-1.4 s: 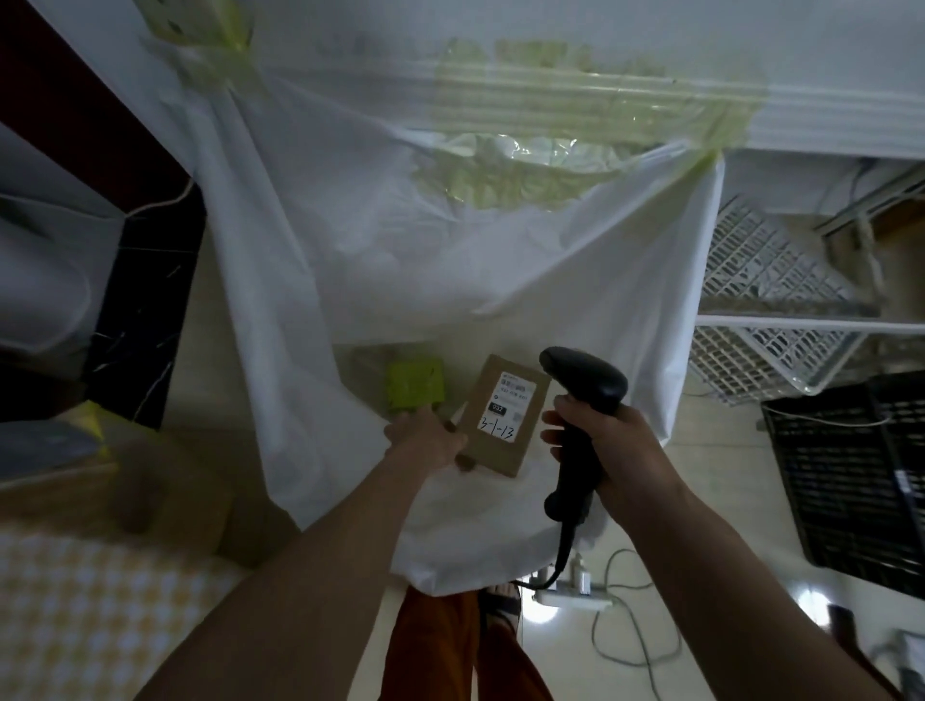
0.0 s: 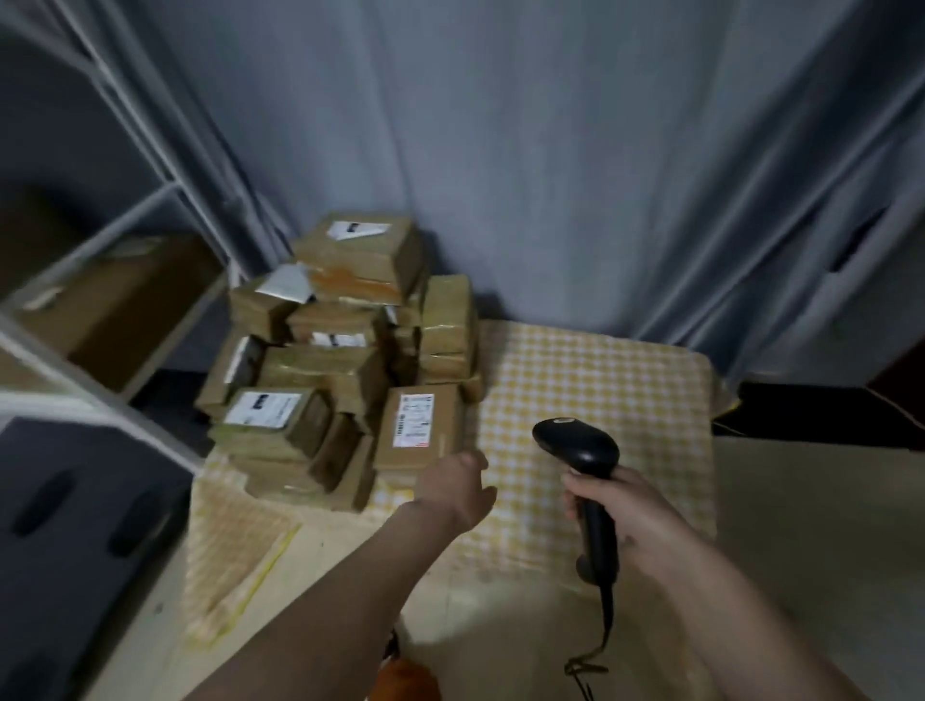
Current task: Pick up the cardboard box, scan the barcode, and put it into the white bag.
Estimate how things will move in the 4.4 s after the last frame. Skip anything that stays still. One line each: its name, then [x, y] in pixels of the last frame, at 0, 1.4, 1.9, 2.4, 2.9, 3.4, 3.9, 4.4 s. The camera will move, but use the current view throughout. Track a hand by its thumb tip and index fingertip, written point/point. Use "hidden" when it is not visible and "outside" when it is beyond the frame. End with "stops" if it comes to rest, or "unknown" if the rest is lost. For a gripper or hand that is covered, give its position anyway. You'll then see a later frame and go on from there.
black corded barcode scanner: [590, 484] [409, 419] [437, 432] [412, 460] [458, 434] [467, 434] [409, 327] [333, 244]
brown cardboard box marked 4-3-24: [419, 429] [419, 429] [415, 430] [436, 459] [430, 457] [444, 427] [390, 299] [320, 274]
left hand: [496, 484]/[485, 463] [338, 447]/[340, 448] [386, 442]/[382, 423] [400, 438]/[403, 409] [407, 442]/[389, 446] [401, 401]/[393, 388] [324, 263]/[322, 248] [232, 166]/[255, 211]
right hand: [560, 483]/[556, 484] [388, 418]/[397, 420] [418, 428]/[429, 431] [396, 462]/[401, 455] [439, 430]/[452, 436] [453, 431]/[458, 429] [386, 314]/[403, 316] [309, 237]/[318, 234]

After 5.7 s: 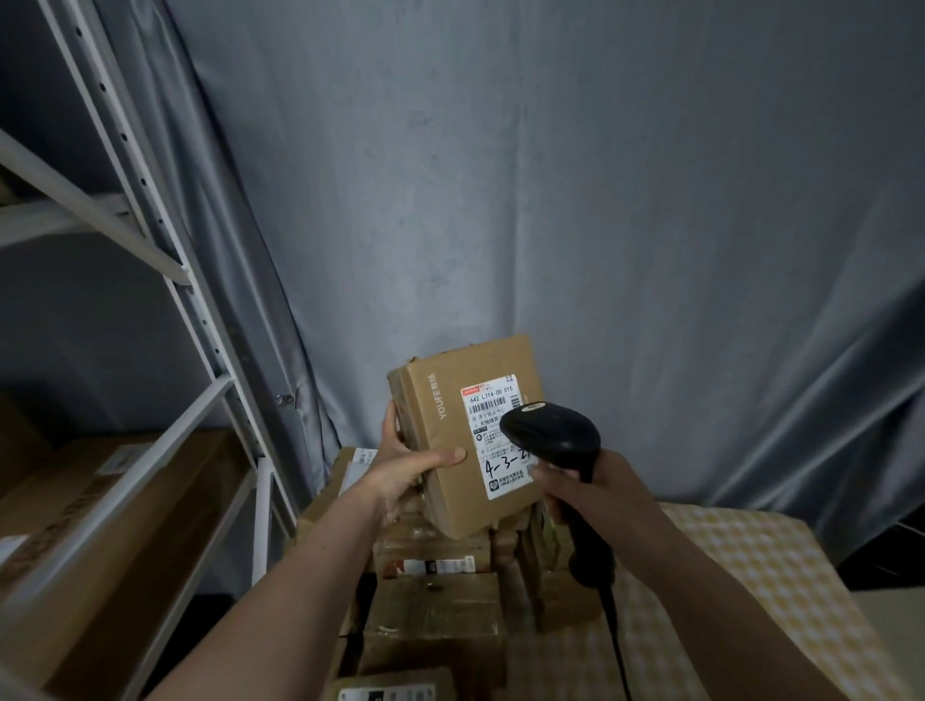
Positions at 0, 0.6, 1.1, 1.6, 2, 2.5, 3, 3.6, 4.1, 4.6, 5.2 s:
black corded barcode scanner: [568, 474] [570, 476] [603, 486] [703, 594] outside hidden hidden outside outside outside outside
brown cardboard box marked 4-3-24: [470, 432] [472, 432] [493, 467] [590, 531] [907, 677] outside hidden outside outside outside hidden
left hand: [470, 460]/[402, 395] [470, 460]/[415, 401] [476, 469]/[463, 473] [573, 557]/[571, 553] [838, 699]/[781, 632] outside outside outside outside outside outside
right hand: [530, 470]/[542, 494] [532, 473]/[540, 489] [566, 476]/[574, 467] [664, 585]/[672, 587] outside outside unknown

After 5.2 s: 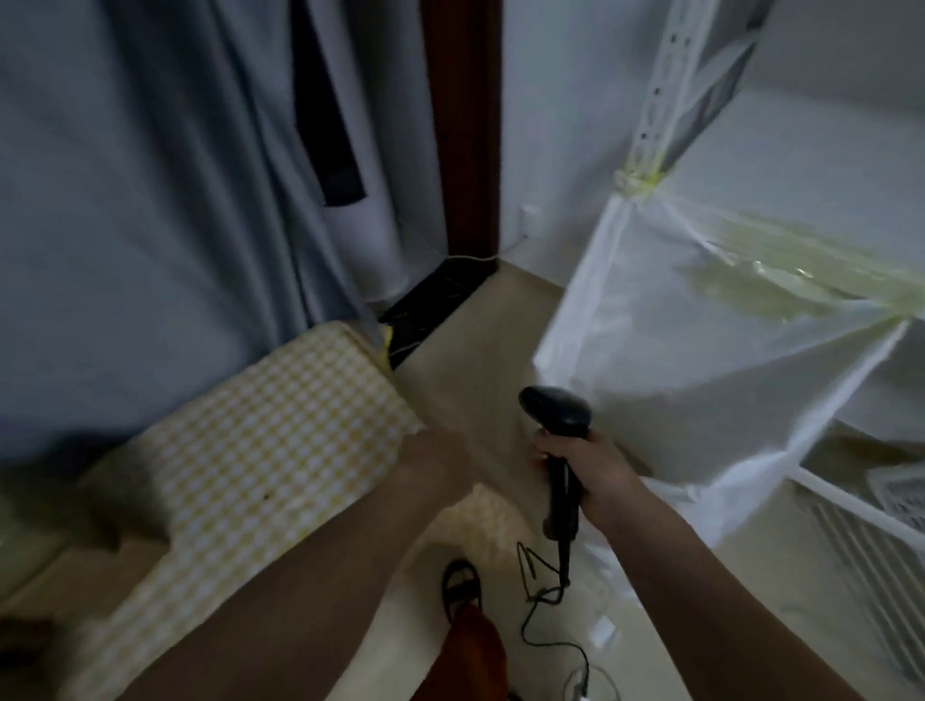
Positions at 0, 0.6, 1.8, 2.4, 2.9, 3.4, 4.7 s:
black corded barcode scanner: [561, 445] [87, 688] outside outside outside outside outside
left hand: [473, 465]/[456, 438] outside outside outside outside outside outside
right hand: [530, 444]/[534, 438] outside outside outside outside outside outside

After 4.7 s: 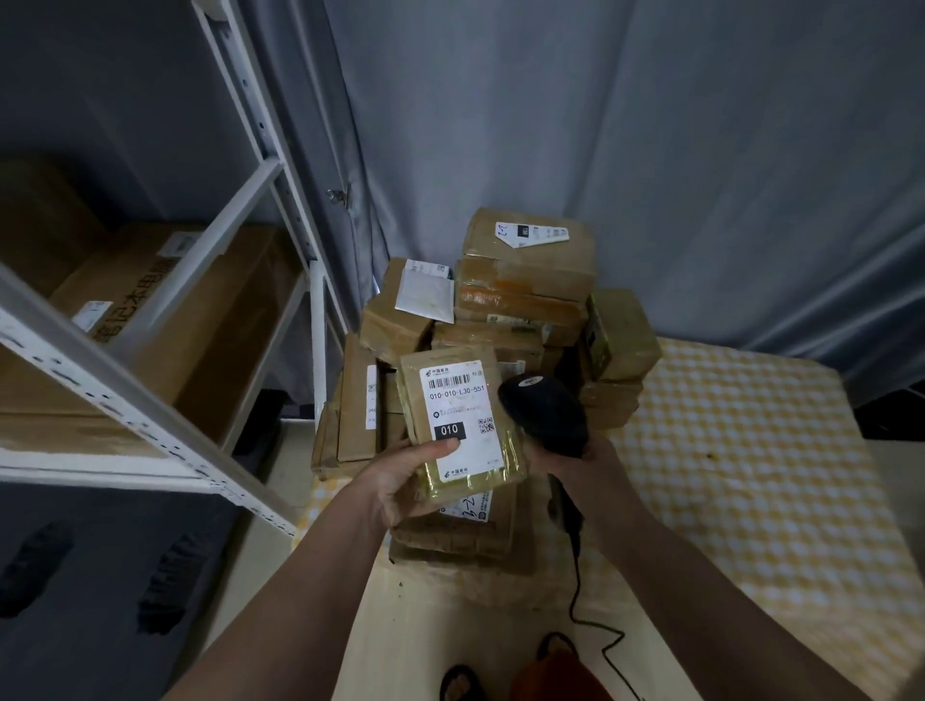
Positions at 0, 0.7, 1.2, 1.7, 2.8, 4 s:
black corded barcode scanner: [552, 438] [911, 532] outside outside outside outside
small yellow-taped box with 010 label: [462, 421] [734, 446] outside outside outside hidden
left hand: [463, 450]/[459, 449] [732, 484]/[703, 454] outside outside outside outside
right hand: [522, 445]/[527, 425] [862, 513]/[877, 498] outside outside outside outside

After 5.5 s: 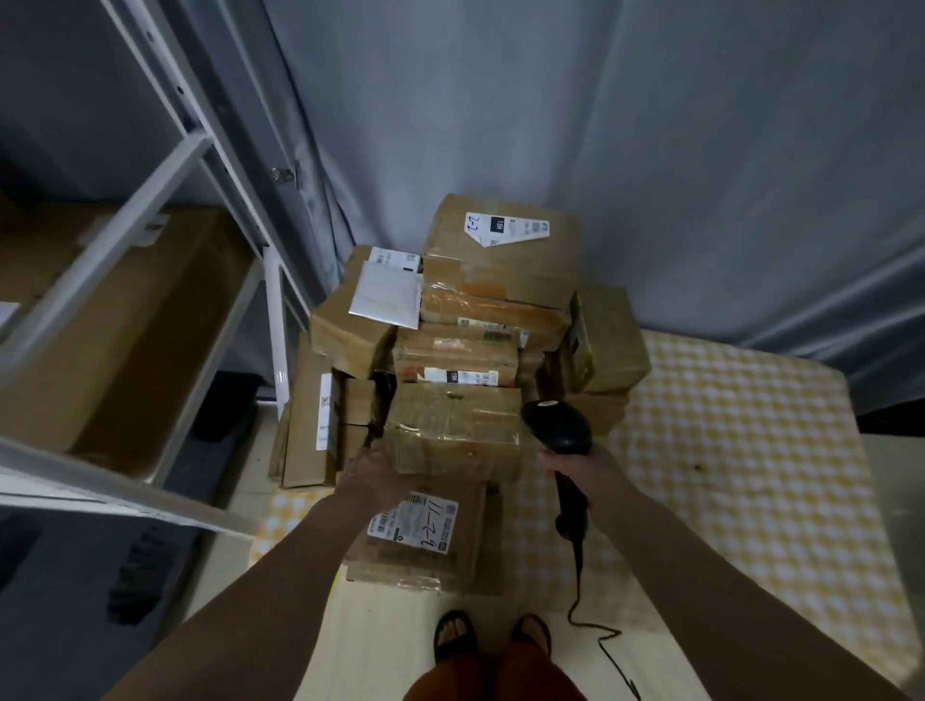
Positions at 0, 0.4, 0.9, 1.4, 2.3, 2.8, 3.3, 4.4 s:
black corded barcode scanner: [564, 455] [530, 433] [540, 428] [534, 412] [530, 420] [509, 398] [506, 405] outside
long yellow-taped box with 010 label: [455, 431] [452, 424] [472, 472] [451, 434] [463, 434] [423, 392] [425, 390] [774, 494]
left hand: [429, 475]/[397, 451] [443, 445]/[398, 416] [429, 519]/[406, 430] [443, 475]/[436, 462] [448, 447]/[458, 433] [438, 420]/[415, 386] [430, 416]/[414, 382] [802, 499]/[758, 497]
right hand: [533, 460]/[540, 454] [499, 432]/[512, 418] [507, 432]/[512, 430] [496, 416]/[505, 402] [497, 435]/[500, 417] [473, 399]/[485, 411] [470, 410]/[469, 408] [894, 527]/[901, 507]

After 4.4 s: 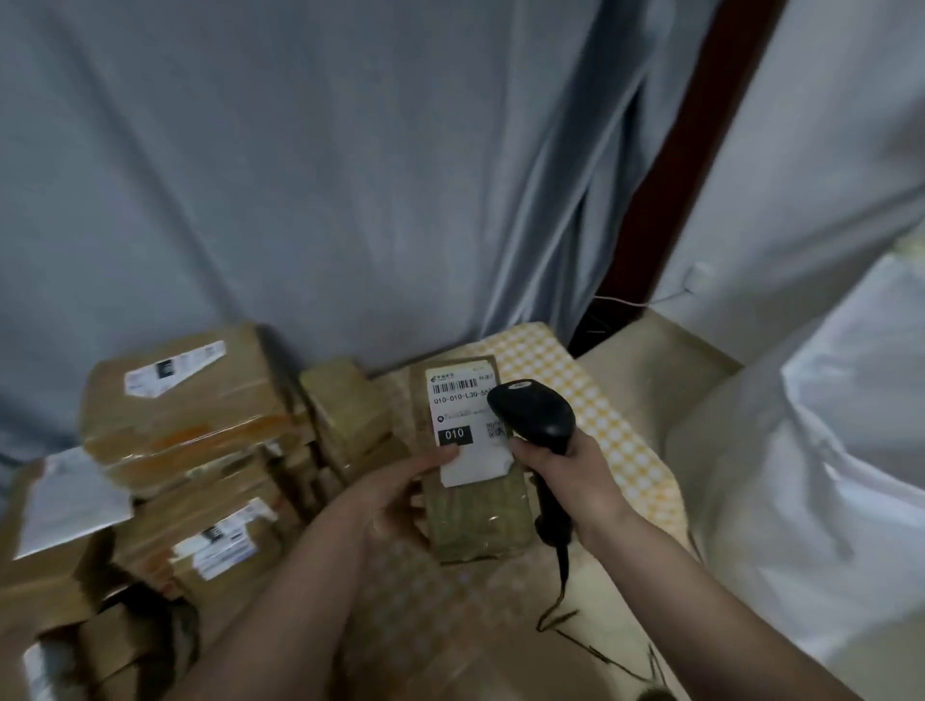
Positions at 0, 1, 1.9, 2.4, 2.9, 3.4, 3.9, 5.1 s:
black corded barcode scanner: [542, 445] outside outside outside outside [885, 407] [700, 427] [335, 505]
long yellow-taped box with 010 label: [473, 458] [918, 398] [824, 436] [816, 477] [816, 477] hidden hidden hidden
left hand: [466, 457]/[464, 468] outside/[923, 404] [880, 421]/[802, 423] [802, 442]/[774, 435] [841, 430]/[812, 425] [775, 409]/[742, 396] [620, 481]/[595, 475] [209, 652]/[211, 657]
right hand: [509, 441]/[512, 423] outside outside outside outside [855, 403]/[859, 404] [681, 440]/[671, 435] [308, 529]/[316, 522]

